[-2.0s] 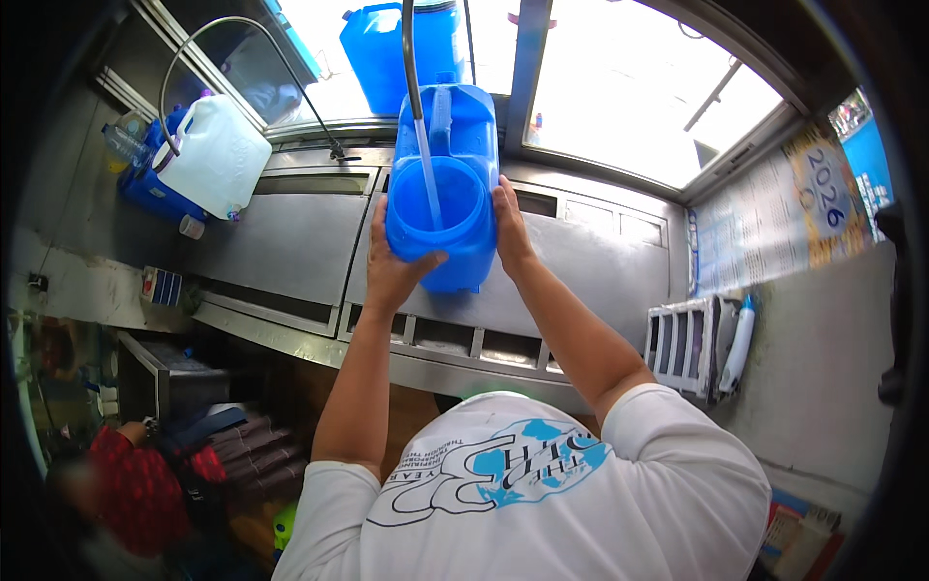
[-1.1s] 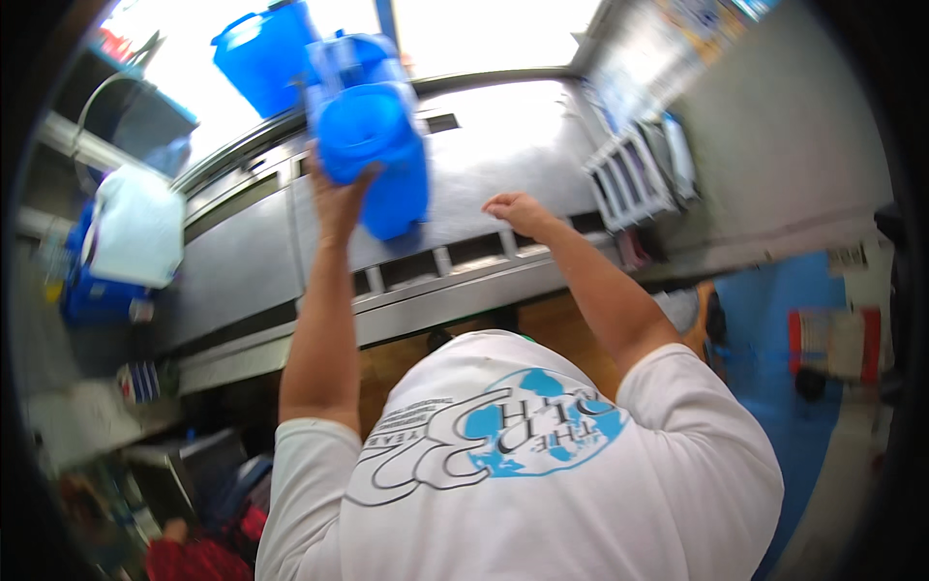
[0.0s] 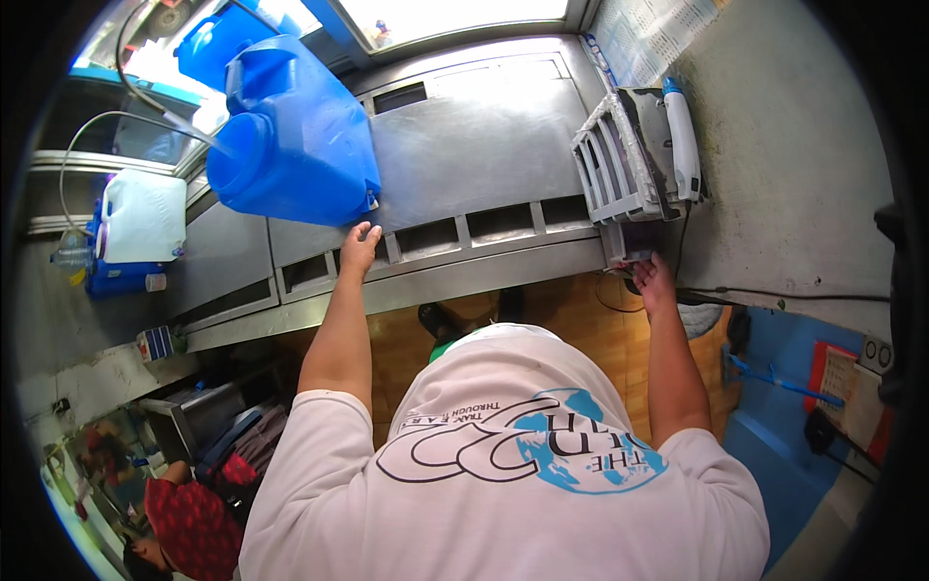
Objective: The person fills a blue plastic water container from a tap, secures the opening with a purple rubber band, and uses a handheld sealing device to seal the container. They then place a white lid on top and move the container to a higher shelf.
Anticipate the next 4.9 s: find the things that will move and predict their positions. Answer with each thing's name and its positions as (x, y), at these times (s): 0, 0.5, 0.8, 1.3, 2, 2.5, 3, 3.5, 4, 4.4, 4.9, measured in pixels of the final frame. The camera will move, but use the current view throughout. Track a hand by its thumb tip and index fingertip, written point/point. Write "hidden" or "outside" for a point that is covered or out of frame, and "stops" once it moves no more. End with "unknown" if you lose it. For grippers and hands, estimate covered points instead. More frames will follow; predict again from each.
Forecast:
purple printed seal sleeve: hidden hidden hidden (622, 237) (401, 212) (388, 231) (378, 236) (377, 219) stops
left hand: (375, 225)/(365, 224) (383, 217)/(362, 205) (386, 228)/(364, 216) (418, 261)/(407, 250) (395, 223)/(400, 224) (380, 238)/(384, 240) (371, 236)/(376, 235) (377, 234)/(379, 232) (379, 237)/(379, 231) (373, 238)/(373, 233) (370, 224)/(365, 226)
right hand: (649, 252)/(645, 250) (631, 240)/(643, 226) (631, 237)/(641, 225) (617, 243)/(617, 240) (416, 228)/(417, 229) (390, 229)/(397, 224) (381, 227)/(388, 230) (370, 214)/(379, 212) (365, 236)/(376, 221) (354, 242)/(368, 226) (510, 178)/(516, 162)

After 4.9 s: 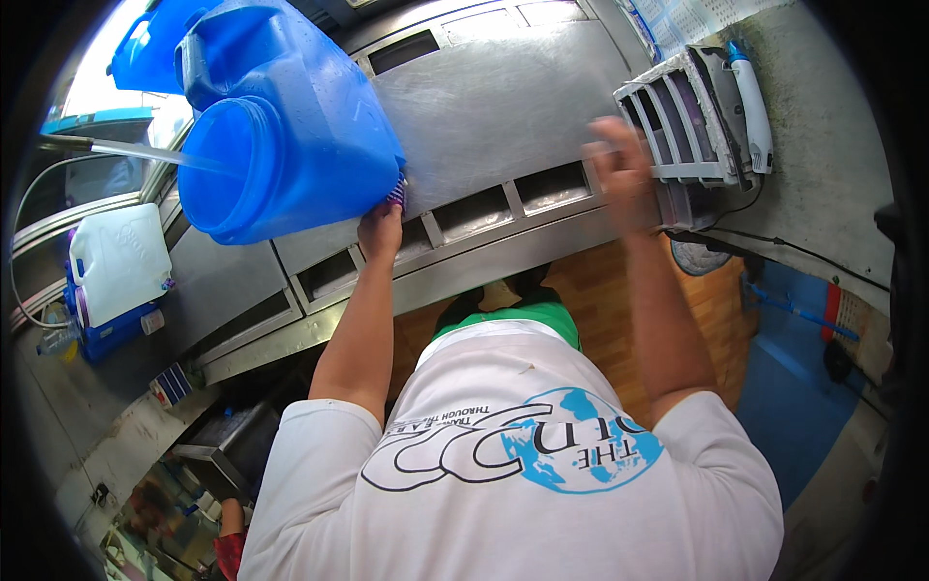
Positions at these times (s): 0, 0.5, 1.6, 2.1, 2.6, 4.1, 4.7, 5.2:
white and blue heat gun: (752, 109) (747, 104) (743, 101) (742, 96) (741, 95) (502, 215) (467, 213) (461, 209)
left hand: (395, 202)/(388, 205) (382, 201)/(377, 206) (388, 210)/(393, 213) (384, 199)/(376, 208) (379, 203)/(372, 210) (376, 186)/(395, 190) stops
right hand: (593, 147)/(598, 128) (748, 149)/(768, 138) (738, 136)/(751, 134) (739, 134)/(752, 133) (737, 131)/(751, 129) (528, 256)/(522, 228) (499, 231)/(481, 218) (487, 227)/(474, 215)

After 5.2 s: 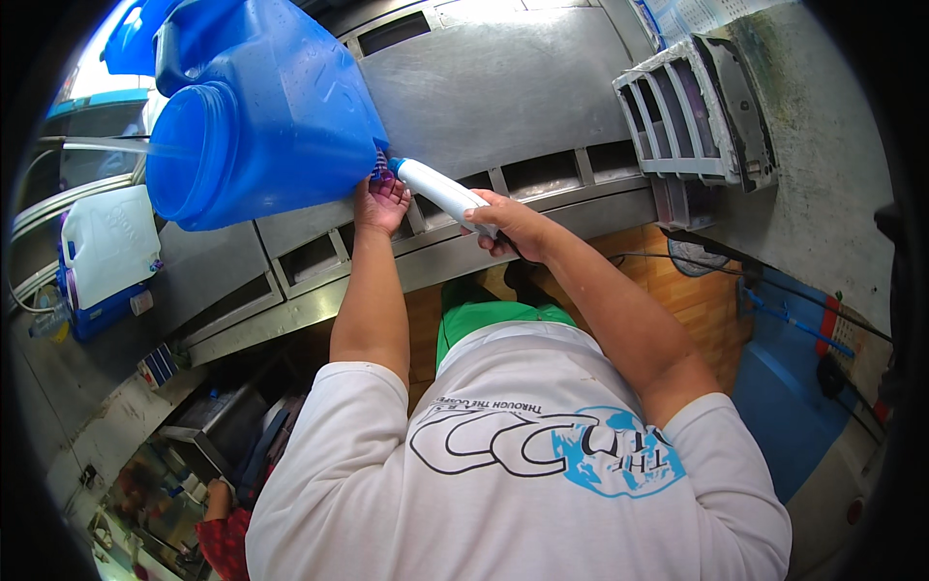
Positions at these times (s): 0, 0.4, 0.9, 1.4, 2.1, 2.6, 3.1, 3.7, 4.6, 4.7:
white and blue heat gun: (443, 195) (442, 186) (447, 192) (444, 191) (442, 188) (451, 203) (397, 250) (346, 248) (364, 265) (379, 261)
left hand: (365, 169)/(380, 174) (367, 167)/(382, 174) (368, 167)/(382, 173) (368, 168)/(381, 173) (366, 166)/(383, 168) (369, 188)/(383, 194) (363, 256)/(367, 252) (323, 321)/(322, 311) (323, 301)/(319, 286) (324, 300)/(319, 284)
right hand: (467, 215)/(457, 202) (464, 210)/(457, 194) (472, 215)/(461, 202) (470, 210)/(460, 199) (469, 189)/(459, 187) (472, 204)/(464, 198) (429, 262)/(443, 231) (374, 258)/(407, 225) (422, 250)/(436, 220) (438, 249)/(449, 217)

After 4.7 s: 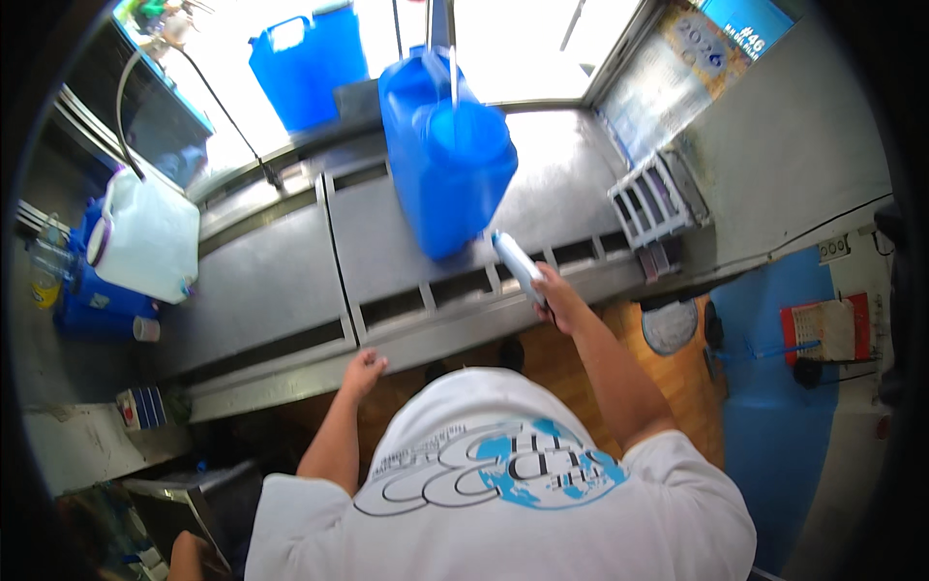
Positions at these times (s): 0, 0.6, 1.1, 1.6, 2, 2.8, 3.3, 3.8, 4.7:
white and blue heat gun: (520, 267) (688, 177) (685, 173) (694, 178) stops
left hand: (388, 359)/(376, 349) (473, 180)/(387, 126) (465, 183)/(371, 143) (462, 176)/(374, 139) (460, 181)/(368, 138) (472, 165)/(377, 128) (477, 164)/(380, 130) stops
right hand: (534, 282)/(532, 269) (701, 195)/(693, 187) (675, 204)/(689, 185) (664, 198)/(672, 184) (640, 207)/(652, 185) (654, 200)/(662, 187) stops

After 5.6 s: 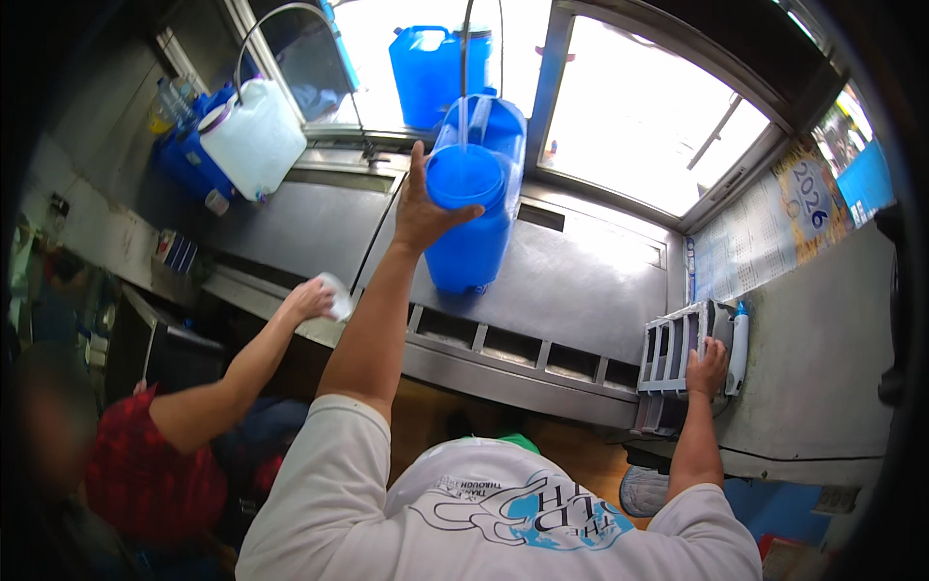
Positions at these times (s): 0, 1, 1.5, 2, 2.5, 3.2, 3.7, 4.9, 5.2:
white round lid: (334, 296) (406, 278) stops
small black cap: hidden (399, 278) (424, 181) (460, 72) (495, 90) (496, 92) (494, 93) hidden hidden
left hand: (483, 213)/(416, 142) (403, 289)/(395, 276) (411, 283)/(410, 280) (477, 83)/(468, 80) (506, 97)/(502, 94) (508, 93)/(501, 95) (499, 95)/(500, 92) (379, 274)/(375, 269) (420, 352)/(416, 335)
right hand: (696, 355)/(710, 341) (696, 356)/(712, 344) (659, 361)/(669, 352) (598, 408)/(612, 401) (563, 485)/(578, 483) (557, 481)/(572, 480) (550, 487)/(565, 485) (681, 419)/(672, 415) (673, 424)/(680, 421)

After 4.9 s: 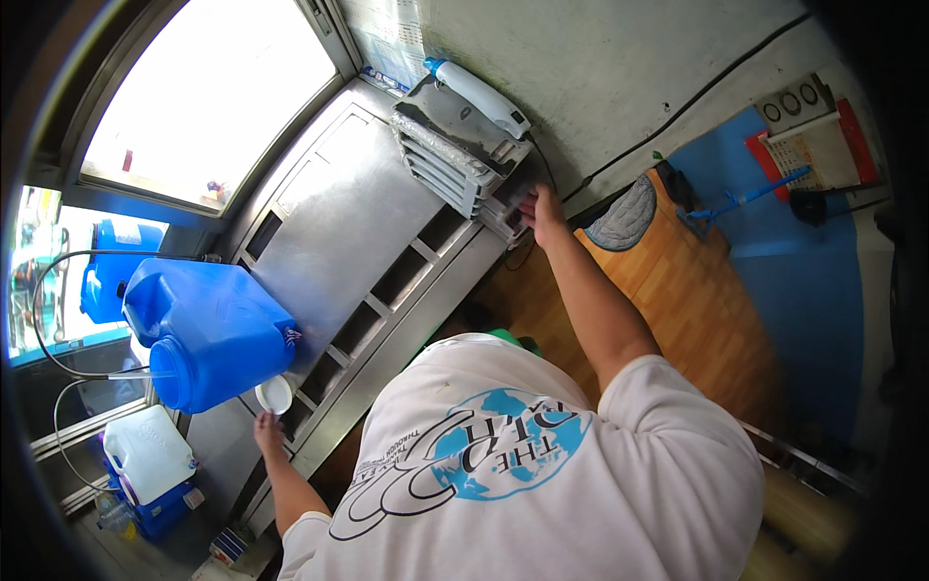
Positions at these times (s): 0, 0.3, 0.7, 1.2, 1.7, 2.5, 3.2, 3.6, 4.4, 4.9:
white and blue heat gun: (479, 97) (479, 97) (479, 97) (479, 97) (479, 97) (479, 92) (502, 90) (418, 123) (333, 173) (448, 106)
small purple seal band: hidden hidden hidden hidden (527, 179) (448, 210) (135, 384) (131, 271) (136, 271) (121, 272)
left hand: (268, 408)/(265, 406) (341, 405)/(329, 397) (357, 353)/(343, 339) (384, 338)/(369, 321) (413, 295)/(399, 274) (441, 219)/(440, 199) (132, 391)/(132, 385) (129, 281)/(130, 282) (138, 268)/(137, 262) (119, 280)/(121, 279)
right hand: (535, 183)/(526, 187) (528, 202)/(531, 191) (513, 187)/(514, 176) (524, 190)/(522, 184) (529, 177)/(530, 176) (516, 123)/(516, 106) (504, 121)/(519, 104) (440, 158)/(449, 140) (356, 212)/(363, 179) (460, 151)/(475, 125)

